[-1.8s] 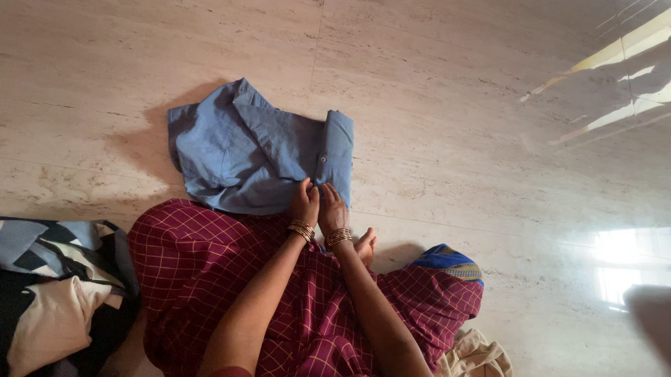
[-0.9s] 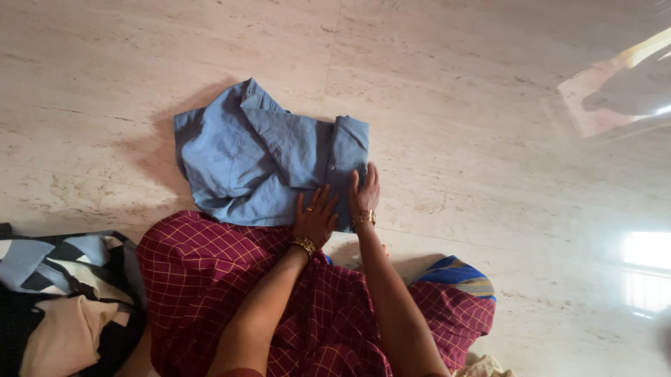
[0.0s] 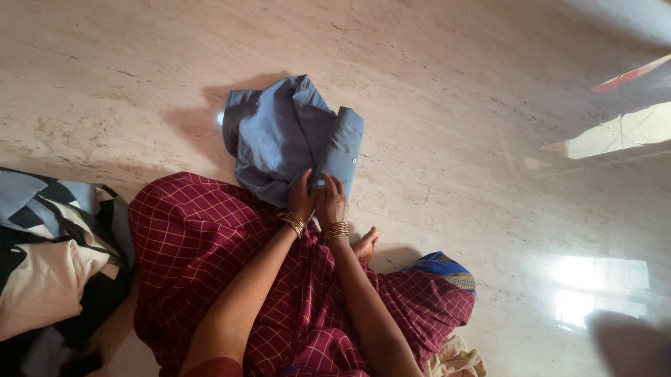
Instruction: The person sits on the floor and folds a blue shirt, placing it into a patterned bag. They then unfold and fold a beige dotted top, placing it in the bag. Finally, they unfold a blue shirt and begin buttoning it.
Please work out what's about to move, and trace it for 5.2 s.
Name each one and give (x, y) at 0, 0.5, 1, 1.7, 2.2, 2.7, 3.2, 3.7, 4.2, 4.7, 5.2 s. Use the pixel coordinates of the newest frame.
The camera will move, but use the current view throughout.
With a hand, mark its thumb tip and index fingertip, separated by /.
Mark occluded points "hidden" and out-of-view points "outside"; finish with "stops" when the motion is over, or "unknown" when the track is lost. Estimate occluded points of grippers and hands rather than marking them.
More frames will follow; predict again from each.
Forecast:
blue button-up shirt: (294, 141) (291, 140) (317, 157) (301, 152) (312, 161) (331, 163) (321, 182) (320, 184) (324, 171) (323, 170) (325, 202)
left hand: (315, 184)/(309, 167) (321, 195)/(314, 178) (348, 207)/(344, 184) (287, 192)/(289, 183) (309, 195)/(307, 190) (336, 144)/(341, 127) (308, 169)/(311, 146) (292, 207)/(286, 185) (330, 167)/(327, 147) (326, 165)/(319, 140) (297, 186)/(266, 168)
right hand: (325, 187)/(326, 175) (324, 157)/(331, 140) (354, 191)/(378, 184) (295, 204)/(307, 180) (346, 181)/(350, 163) (340, 161)/(348, 141) (352, 187)/(367, 168) (343, 226)/(345, 210) (336, 172)/(345, 157) (333, 168)/(343, 151) (349, 224)/(363, 216)

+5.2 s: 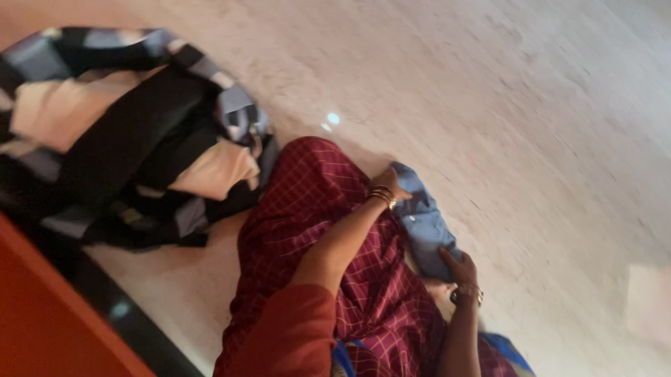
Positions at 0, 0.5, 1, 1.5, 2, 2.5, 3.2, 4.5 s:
blue button-up shirt: (426, 223) (278, 177) (95, 147) (46, 127) (53, 118) (128, 125) hidden hidden
beige dotted long-sleeve top: hidden hidden hidden hidden hidden hidden outside (474, 220)
left hand: (410, 197)/(391, 172) (274, 148)/(258, 130) (63, 109)/(36, 99) (96, 102)/(72, 81) (97, 109)/(75, 89) (120, 89)/(83, 66) outside (432, 261)/(428, 240)
right hand: (440, 251)/(451, 254) (374, 183)/(393, 161) (169, 174)/(183, 145) (78, 177)/(84, 111) (92, 179)/(93, 121) (209, 188)/(213, 145) outside (464, 271)/(507, 244)

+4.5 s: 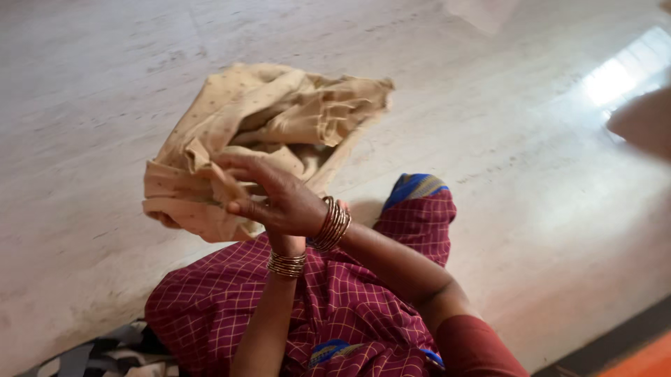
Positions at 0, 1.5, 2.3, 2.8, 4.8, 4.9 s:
beige dotted long-sleeve top: (267, 141) (292, 190) (317, 186) (335, 191) (227, 86) (209, 139)
left hand: (285, 193)/(277, 184) (138, 219)/(141, 211) (322, 230)/(327, 230) (328, 213)/(316, 194) outside outside/(2, 67)
right hand: (236, 208)/(227, 164) (396, 114)/(379, 111) (330, 169)/(348, 156) (395, 174)/(385, 159) (349, 176)/(327, 163) (215, 284)/(195, 255)

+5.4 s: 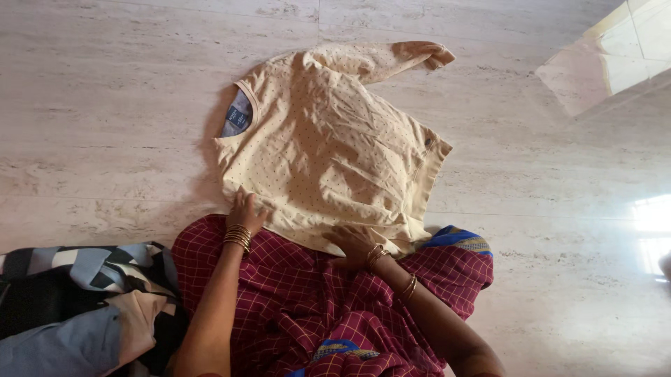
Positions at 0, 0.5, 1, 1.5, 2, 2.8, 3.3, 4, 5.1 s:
beige dotted long-sleeve top: (330, 155) (337, 158) (342, 154) (347, 121) (342, 126) (348, 128) (351, 130) (350, 138) (346, 141)
left hand: (264, 207)/(253, 194) (302, 232)/(294, 237) (297, 148)/(286, 134) (293, 109)/(278, 94) (277, 121)/(265, 104) (306, 206)/(314, 181) (280, 194)/(284, 196) (272, 186)/(266, 180) (236, 125)/(228, 130)
right hand: (329, 259)/(323, 233) (397, 236)/(404, 226) (393, 152)/(411, 144) (403, 86)/(420, 77) (409, 110)/(421, 100) (399, 201)/(401, 198) (367, 209)/(361, 205) (418, 196)/(425, 198) (381, 167)/(391, 153)

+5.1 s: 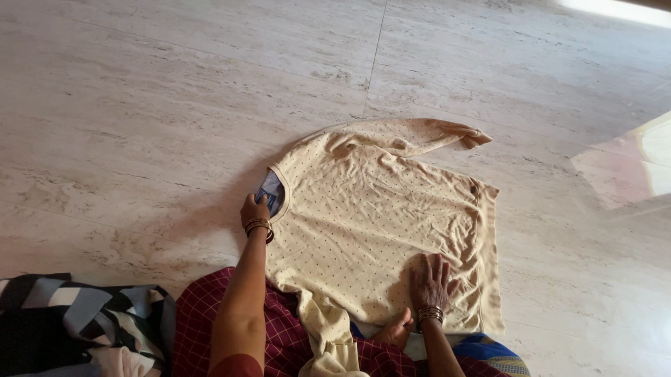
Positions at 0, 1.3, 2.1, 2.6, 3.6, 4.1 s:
beige dotted long-sleeve top: (377, 230) (375, 235) (369, 237) (370, 229) (365, 236) (364, 234)
left hand: (264, 194)/(256, 197) (321, 238)/(305, 212) (312, 236)/(302, 213) (308, 234)/(299, 211) (305, 231)/(297, 208) (304, 228)/(295, 204)
right hand: (412, 269)/(426, 253) (406, 226)/(428, 216) (390, 207)/(409, 196) (397, 186)/(419, 179) (419, 223)/(439, 213) (416, 221)/(434, 209)

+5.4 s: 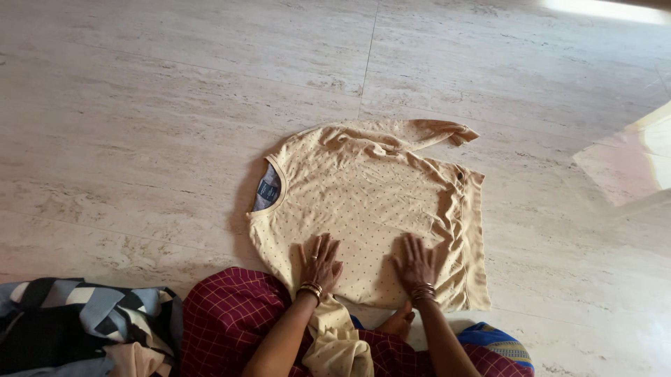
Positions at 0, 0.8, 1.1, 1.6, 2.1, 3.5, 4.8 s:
beige dotted long-sleeve top: (367, 218) (365, 226) (368, 231) (377, 226) (372, 227) (388, 202) (389, 200)
left hand: (342, 263)/(337, 238) (330, 289)/(328, 263) (337, 314)/(340, 287) (324, 299)/(324, 287) (326, 303)/(326, 290) (325, 225)/(325, 225) (386, 250)/(377, 227)
right hand: (391, 256)/(405, 236) (442, 284)/(459, 266) (458, 300)/(460, 296) (483, 300)/(488, 310) (494, 294)/(494, 286) (486, 238)/(489, 240) (440, 238)/(455, 226)

